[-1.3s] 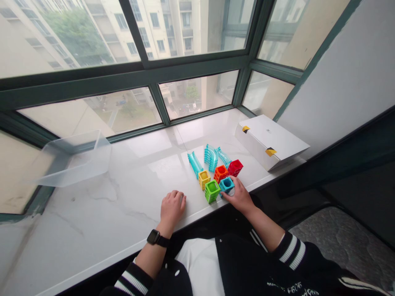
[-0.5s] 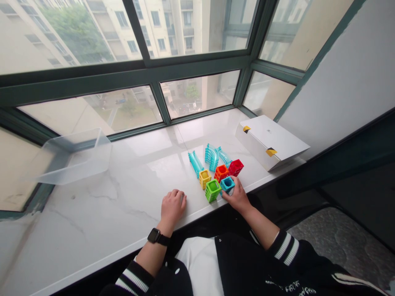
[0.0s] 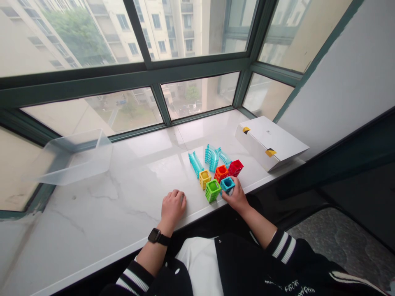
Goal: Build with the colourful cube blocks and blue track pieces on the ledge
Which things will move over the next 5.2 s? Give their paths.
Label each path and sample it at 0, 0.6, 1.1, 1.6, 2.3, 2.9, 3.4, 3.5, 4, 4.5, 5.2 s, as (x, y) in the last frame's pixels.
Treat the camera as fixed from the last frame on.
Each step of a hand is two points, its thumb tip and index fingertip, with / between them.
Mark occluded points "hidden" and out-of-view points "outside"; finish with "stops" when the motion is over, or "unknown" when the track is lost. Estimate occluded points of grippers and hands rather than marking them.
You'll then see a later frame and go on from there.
left hand: (184, 198)/(184, 197) (184, 197)/(184, 197) (184, 197)/(184, 197) (184, 197)/(184, 197) (184, 197)/(184, 197) (184, 197)/(184, 196) (174, 192)/(176, 187) (165, 192)/(168, 188) (172, 214)/(168, 203) (172, 209)/(167, 200) (175, 216)/(170, 201)
right hand: (224, 190)/(229, 178) (225, 190)/(230, 177) (225, 191)/(229, 179) (225, 190)/(228, 180) (225, 190)/(228, 180) (226, 191)/(231, 178) (234, 187)/(235, 173) (220, 191)/(218, 181) (183, 215)/(172, 201) (184, 214)/(176, 196) (179, 214)/(175, 199)

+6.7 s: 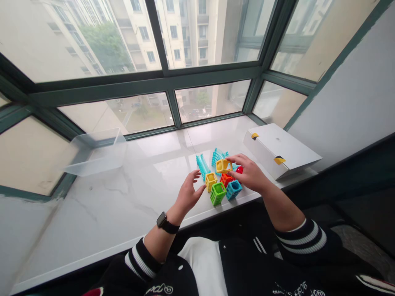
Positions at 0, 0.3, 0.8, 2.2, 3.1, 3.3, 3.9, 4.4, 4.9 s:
yellow cube block: (222, 166) (219, 169) (212, 173) stops
left hand: (205, 185)/(200, 172) (208, 187)/(206, 171) (211, 184)/(208, 175) (210, 185)/(209, 176) (179, 189)/(178, 183) (174, 202)/(175, 196) (179, 208)/(182, 202) stops
right hand: (229, 171)/(225, 160) (225, 174)/(220, 165) (219, 176)/(211, 168) (218, 177)/(209, 170) (217, 168)/(211, 155) (202, 188)/(192, 177) (190, 216)/(182, 210) stops

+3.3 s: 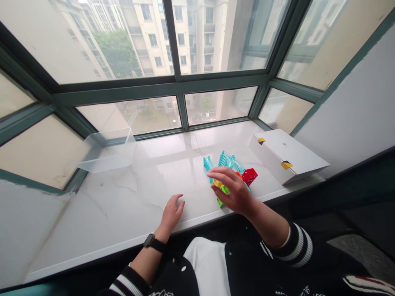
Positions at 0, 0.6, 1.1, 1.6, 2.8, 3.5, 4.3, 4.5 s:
green cube block: (223, 192) (223, 192) (223, 192) (223, 192) (227, 193) (198, 202) (195, 199) (195, 199)
green cube block: hidden hidden hidden hidden hidden (189, 204) (190, 198) (192, 197)
left hand: (182, 201)/(183, 196) (186, 207)/(189, 201) (187, 207)/(189, 201) (186, 207)/(188, 201) (187, 206)/(189, 201) (187, 210)/(187, 201) (189, 203)/(190, 193) (188, 200)/(190, 189)
right hand: (214, 186)/(206, 175) (197, 215)/(189, 210) (198, 215)/(190, 209) (198, 215)/(190, 209) (232, 197)/(222, 186) (202, 206)/(198, 197) (198, 203)/(193, 195) (200, 204)/(193, 197)

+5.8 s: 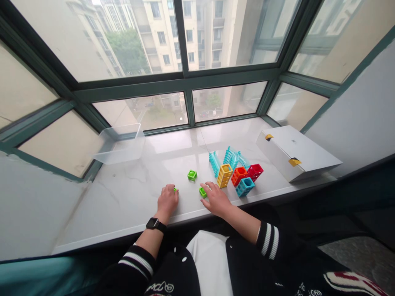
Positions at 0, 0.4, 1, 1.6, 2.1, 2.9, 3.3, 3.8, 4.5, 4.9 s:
blue cube block: (248, 184) (249, 184) (253, 184) (235, 188) (202, 188) (202, 187) (199, 194) (195, 194) stops
blue cube block: (243, 188) (245, 189) (249, 192) (226, 196) (189, 195) (179, 189) (175, 186) stops
blue cube block: (239, 192) (242, 194) (246, 198) (222, 203) (189, 201) (179, 184) (176, 178) (179, 176) (174, 178) (174, 178)
orange cube block: (239, 173) (239, 173) (239, 173) (239, 173) (239, 173) (239, 173) (239, 173) (239, 173) (236, 177) (225, 195)
left hand: (176, 190)/(175, 188) (177, 191)/(177, 187) (173, 192)/(173, 185) (178, 191)/(172, 178) (185, 200)/(183, 185) (190, 193)/(185, 183) (182, 177)/(177, 172) (183, 177)/(182, 169) (165, 198)/(167, 192) (198, 209)/(195, 191)
right hand: (203, 200)/(200, 185) (233, 186)/(229, 181) (251, 188)/(251, 175) (232, 196)/(231, 181) (199, 195)/(201, 184) (201, 192)/(205, 183) (201, 199)/(199, 189) (196, 201)/(193, 188) (241, 177)/(234, 169) (229, 198)/(218, 190)

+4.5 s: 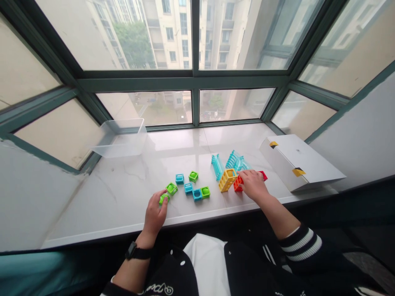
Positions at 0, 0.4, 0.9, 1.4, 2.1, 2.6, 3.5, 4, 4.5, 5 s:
green cube block: (193, 177) (193, 177) (193, 177) (193, 177) (193, 177) (193, 177) (193, 177) (190, 183) stops
orange cube block: (239, 183) (229, 201) (201, 180) hidden hidden hidden (196, 186) hidden hidden hidden
orange cube block: hidden (220, 205) (179, 194) (185, 190) (188, 179) (185, 183) (186, 193) stops
orange cube block: hidden (212, 210) (175, 191) hidden hidden hidden (182, 201) (181, 200) (179, 198) (175, 200)
left hand: (166, 198)/(167, 192) (200, 213)/(198, 194) (178, 192)/(176, 188) (187, 191)/(184, 181) (189, 195)/(188, 186) (188, 199)/(186, 189) (188, 203)/(184, 190) (188, 200)/(182, 184) (183, 197)/(185, 185) (176, 198)/(177, 185)
right hand: (244, 183)/(237, 174) (233, 204)/(222, 196) (199, 183)/(200, 175) (189, 193)/(182, 180) (195, 183)/(190, 174) (193, 187)/(188, 180) (193, 188)/(194, 176) (196, 190)/(191, 189) (192, 191)/(190, 183) (191, 192)/(190, 183)

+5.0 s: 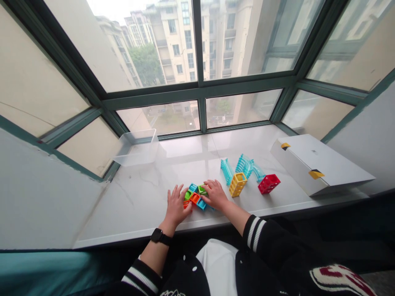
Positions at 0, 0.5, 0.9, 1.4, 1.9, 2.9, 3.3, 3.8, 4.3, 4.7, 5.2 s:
yellow cube block: (240, 179) (240, 179) (240, 179) (237, 181) (218, 187) (209, 190) (215, 186) (226, 187) (206, 190) (206, 189) (204, 188)
stack of yellow cube blocks: (236, 187) (236, 187) (236, 187) (228, 188) (209, 188) (204, 193) (207, 188) (218, 186) (199, 185) stops
orange cube block: (186, 205) (187, 208) (187, 210) hidden hidden hidden hidden (178, 207) hidden hidden hidden
left hand: (188, 203)/(188, 190) (186, 208)/(185, 190) (185, 208)/(185, 191) (205, 204)/(202, 188) (194, 195)/(191, 186) (190, 206)/(189, 198) (191, 202)/(190, 195) (209, 195)/(208, 183) (195, 199)/(188, 189) (195, 205)/(189, 193) (192, 206)/(190, 195)
right hand: (202, 196)/(201, 188) (201, 202)/(202, 188) (209, 190)/(206, 180) (235, 189)/(232, 177) (214, 193)/(217, 185) (211, 197)/(205, 184) (215, 193)/(213, 181) (223, 191)/(226, 180) (205, 195)/(205, 186) (206, 195)/(206, 186) (205, 195)/(202, 187)

